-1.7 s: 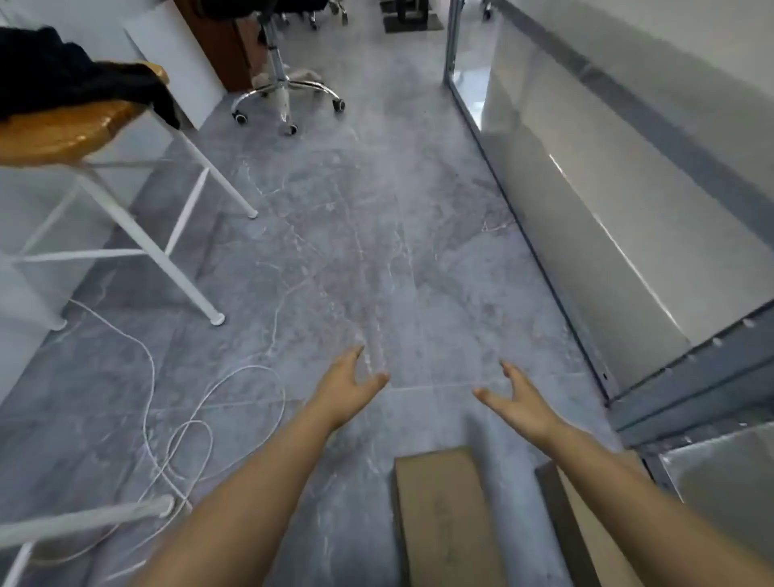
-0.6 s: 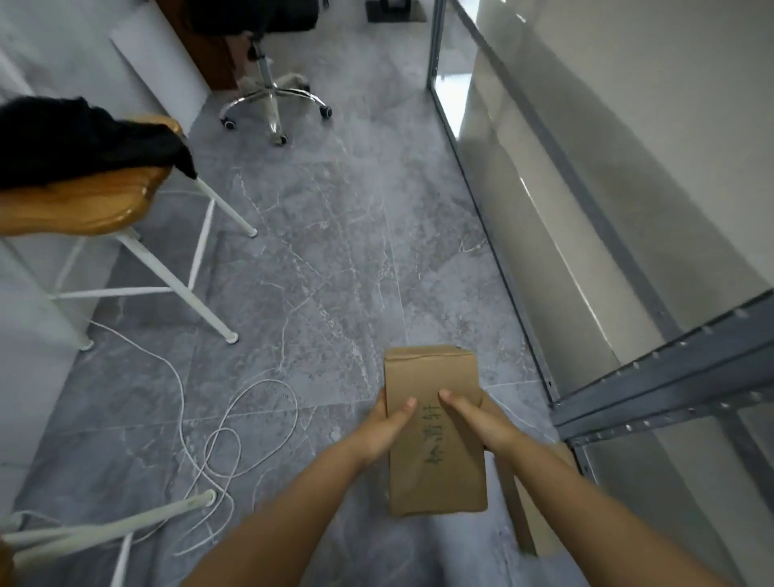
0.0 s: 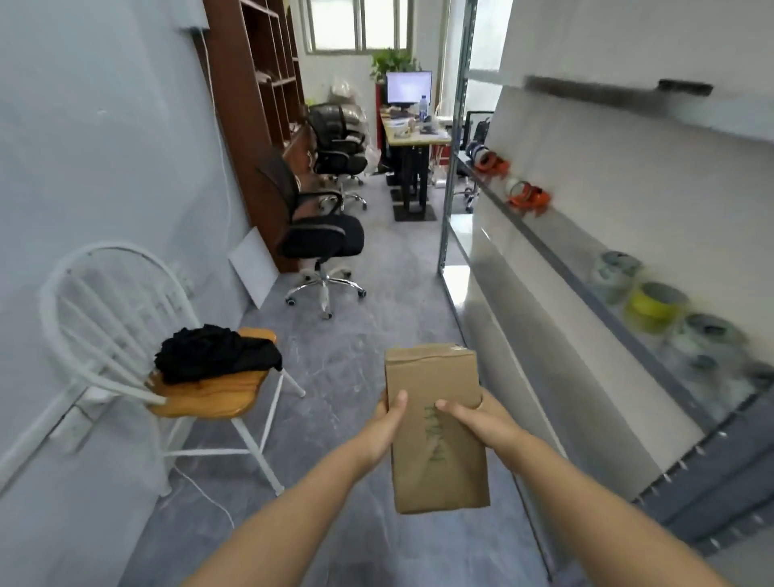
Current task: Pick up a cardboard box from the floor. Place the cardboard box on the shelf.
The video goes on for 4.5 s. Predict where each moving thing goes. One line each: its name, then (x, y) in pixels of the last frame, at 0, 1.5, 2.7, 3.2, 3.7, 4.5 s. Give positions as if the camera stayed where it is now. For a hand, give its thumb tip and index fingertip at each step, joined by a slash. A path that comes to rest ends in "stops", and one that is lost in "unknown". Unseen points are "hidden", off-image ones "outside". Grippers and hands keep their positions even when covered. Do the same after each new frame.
narrow cardboard box with pink 泰安 note: (437, 428) (484, 207) (594, 235) outside hidden hidden
left hand: (414, 380)/(401, 382) (368, 194)/(390, 215) (512, 193)/(547, 217) (722, 199)/outside unknown
right hand: (434, 406)/(441, 390) (556, 157)/(508, 157) (636, 210)/(614, 235) outside unknown

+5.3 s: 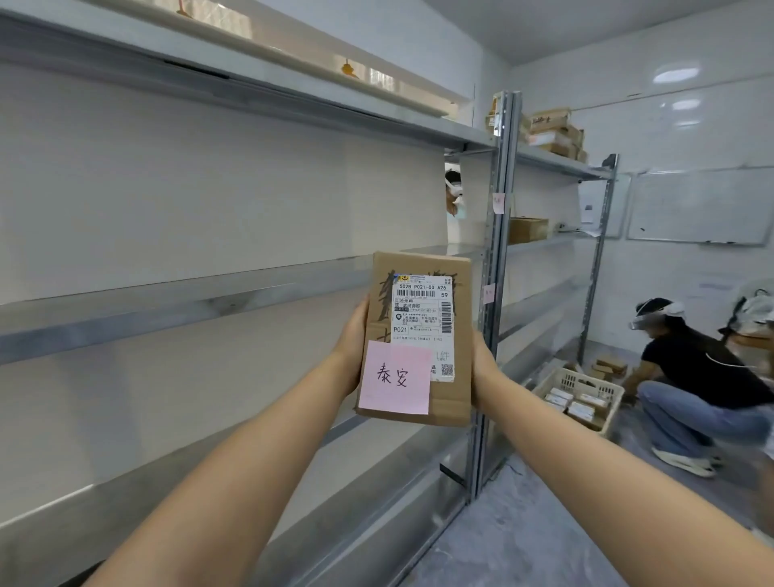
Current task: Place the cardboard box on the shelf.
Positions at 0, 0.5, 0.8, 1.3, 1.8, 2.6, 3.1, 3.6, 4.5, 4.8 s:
narrow cardboard box with pink 泰安 note: (416, 339) (491, 330) (509, 320) (550, 328) (571, 309) (547, 294) (528, 290) (528, 295) (477, 298) (470, 298)
left hand: (379, 294)/(412, 309) (449, 285)/(486, 302) (470, 276)/(501, 294) (519, 288)/(543, 303) (545, 278)/(567, 289) (524, 271)/(540, 281) (501, 276)/(518, 280) (490, 290)/(504, 293) (447, 297)/(459, 301) (440, 299)/(448, 302)
right hand: (457, 323)/(432, 341) (547, 323)/(515, 333) (560, 314)/(527, 322) (588, 322)/(571, 327) (603, 302)/(591, 309) (570, 290)/(560, 296) (532, 290)/(529, 295) (510, 297)/(508, 305) (472, 303)/(474, 307) (469, 297)/(459, 310)

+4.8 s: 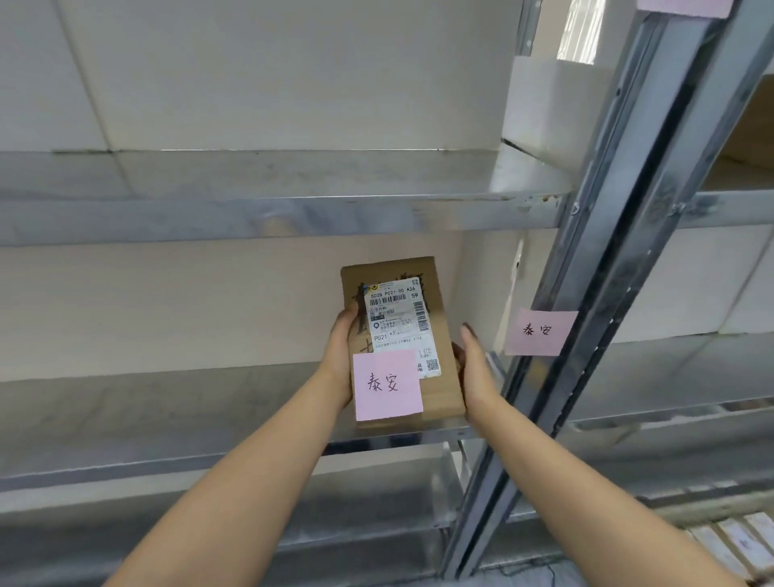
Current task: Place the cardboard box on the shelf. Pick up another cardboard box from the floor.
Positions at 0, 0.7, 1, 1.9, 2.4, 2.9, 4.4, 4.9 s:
narrow cardboard box with pink 泰安 note: (400, 344) (394, 350) (401, 357) (411, 368) (421, 372) (421, 372) hidden hidden
left hand: (358, 305)/(387, 315) (344, 337)/(304, 362) (332, 339)/(345, 339) (352, 361)/(352, 364) (312, 328)/(285, 318) (126, 484)/(40, 476) unknown
right hand: (449, 325)/(436, 339) (439, 369)/(436, 363) (450, 342)/(441, 355) (467, 355)/(441, 365) (416, 316)/(434, 286) (207, 416)/(215, 354) outside outside

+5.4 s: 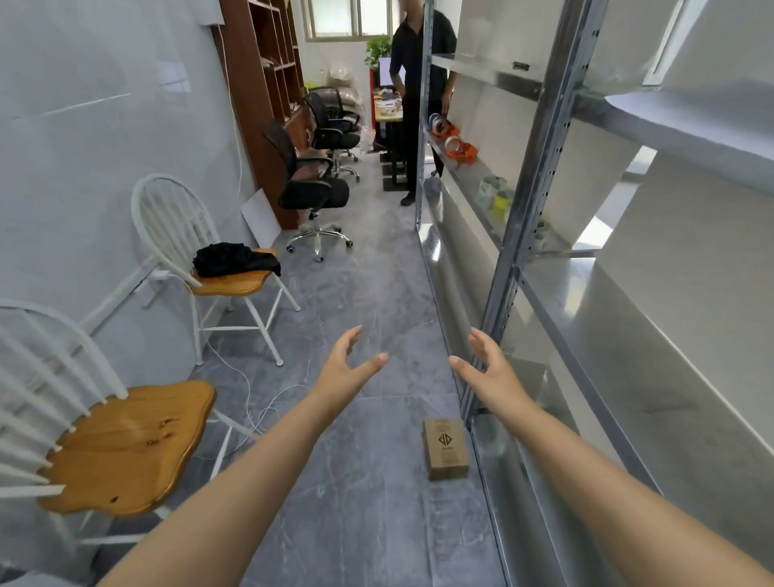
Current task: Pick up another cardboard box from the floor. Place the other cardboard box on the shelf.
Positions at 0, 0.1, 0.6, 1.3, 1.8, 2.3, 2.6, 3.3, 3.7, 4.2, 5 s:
cardboard box with black logo and 7786 label: (445, 448) (445, 448) (445, 448) (445, 448) (445, 447) (442, 440) (434, 406) (418, 206) (402, 151) (389, 140) (405, 162)
left hand: (386, 353)/(361, 323) (391, 334)/(367, 311) (415, 294)/(399, 283) (415, 376)/(407, 363) (430, 434)/(421, 423) (435, 441)/(430, 432) (417, 397)/(419, 397) (392, 189)/(373, 204) (388, 142)/(382, 156) (371, 141)/(390, 142) (367, 136)/(380, 139)
right hand: (447, 357)/(470, 326) (448, 336)/(468, 312) (443, 298)/(455, 284) (440, 380)/(451, 370) (450, 442)/(465, 434) (447, 445)/(455, 444) (449, 409)/(448, 409) (436, 212)/(441, 212) (408, 155)/(435, 143) (406, 146)/(408, 137) (449, 156)/(443, 126)

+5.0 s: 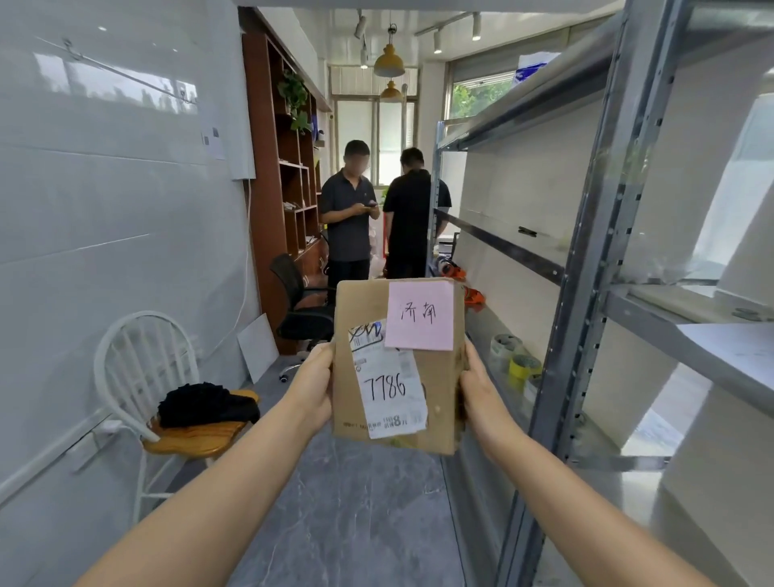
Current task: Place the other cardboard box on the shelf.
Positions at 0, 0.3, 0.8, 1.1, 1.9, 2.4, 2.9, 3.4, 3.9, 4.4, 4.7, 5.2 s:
cardboard box with black logo and 7786 label: (398, 364) (441, 378) (605, 530) outside hidden hidden hidden hidden hidden hidden hidden hidden
left hand: (347, 338)/(363, 346) (400, 342)/(433, 364) (557, 451)/(576, 485) outside unknown
right hand: (457, 369)/(448, 331) (500, 384)/(500, 358) outside/(717, 566) outside unknown

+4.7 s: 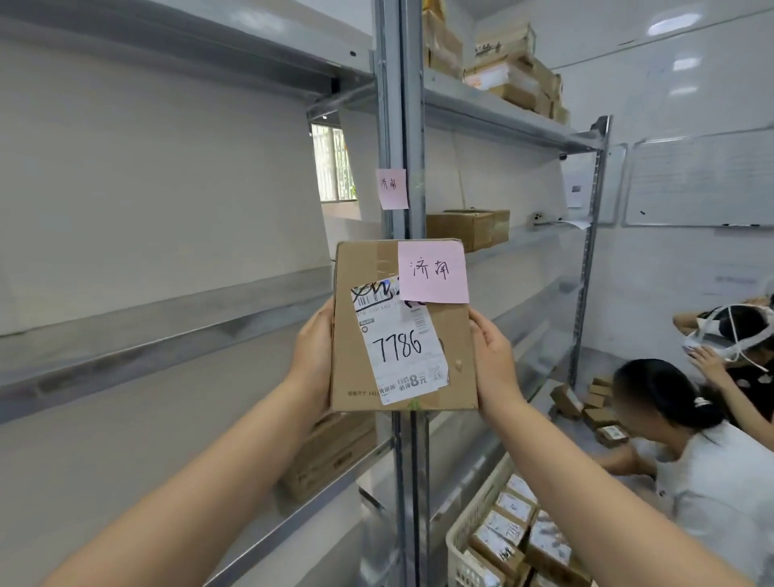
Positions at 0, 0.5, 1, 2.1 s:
cardboard box with black logo and 7786 label: (403, 326) (333, 252) (306, 229) (310, 258)
left hand: (346, 299)/(367, 310) (279, 227)/(311, 235) (267, 218)/(258, 212) (272, 237)/(275, 242)
right hand: (468, 319)/(451, 303) (383, 247)/(366, 236) (371, 227)/(358, 222) (345, 220)/(335, 237)

